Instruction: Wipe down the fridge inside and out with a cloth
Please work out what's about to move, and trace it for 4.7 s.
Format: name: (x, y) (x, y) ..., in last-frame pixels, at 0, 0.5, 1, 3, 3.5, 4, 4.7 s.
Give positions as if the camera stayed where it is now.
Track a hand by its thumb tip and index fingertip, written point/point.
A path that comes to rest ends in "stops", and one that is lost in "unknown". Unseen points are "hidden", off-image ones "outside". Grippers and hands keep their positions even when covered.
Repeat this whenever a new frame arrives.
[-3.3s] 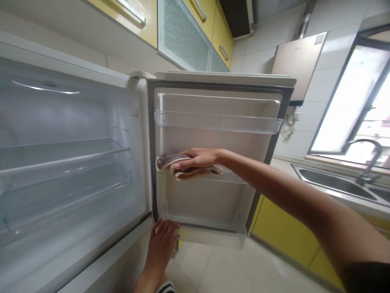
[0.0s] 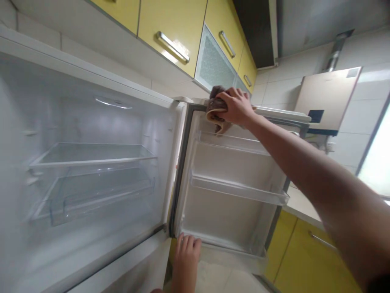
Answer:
brown and cream patterned cloth: (222, 109) (254, 108) hidden hidden (165, 267) outside outside
left hand: (193, 247)/(199, 241) (193, 250)/(197, 242) (194, 247)/(197, 242) (196, 247)/(201, 238) (163, 270)/(150, 251) unknown
right hand: (214, 114)/(217, 99) (238, 99)/(243, 100) unknown

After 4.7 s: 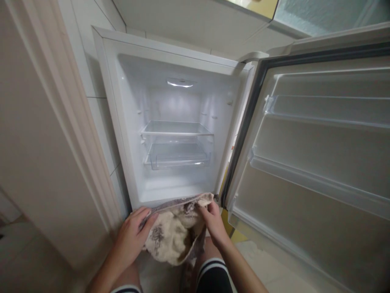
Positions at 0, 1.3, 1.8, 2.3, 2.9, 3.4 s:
brown and cream patterned cloth: (175, 232) (149, 253) (153, 279) (153, 217) (157, 255) (165, 220)
right hand: (197, 202)/(195, 201) (191, 173)/(189, 173) (179, 250)/(178, 230) (198, 205)/(214, 179) (209, 196)/(205, 189) (219, 179)/(214, 176)

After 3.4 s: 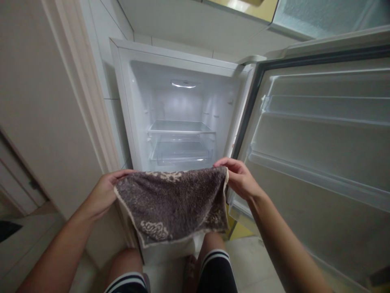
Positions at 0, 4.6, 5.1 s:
brown and cream patterned cloth: (173, 203) (148, 229) (165, 222)
left hand: (140, 185)/(138, 174) (123, 214)/(123, 207) (145, 214)/(154, 211)
right hand: (219, 169)/(215, 167) (192, 202)/(190, 203) (187, 197)/(181, 207)

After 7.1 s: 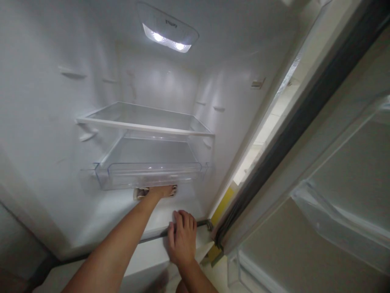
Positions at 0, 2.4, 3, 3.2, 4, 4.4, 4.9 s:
brown and cream patterned cloth: (154, 192) (163, 191) (129, 203) (119, 213) (119, 223) (24, 216) hidden
left hand: (178, 186)/(176, 179) (176, 187)/(174, 180) (148, 216)/(146, 197) (135, 224)/(138, 202) (120, 226)/(132, 218) (21, 244)/(75, 200) unknown

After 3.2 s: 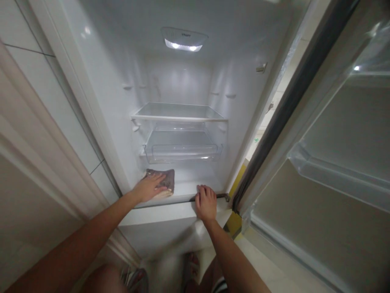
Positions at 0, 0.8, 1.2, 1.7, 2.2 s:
brown and cream patterned cloth: (158, 182) (159, 188) (117, 171) outside (123, 174)
left hand: (170, 190)/(169, 177) (161, 190)/(167, 186) (118, 185)/(137, 165) (86, 44)/outside (131, 182)/(108, 174)

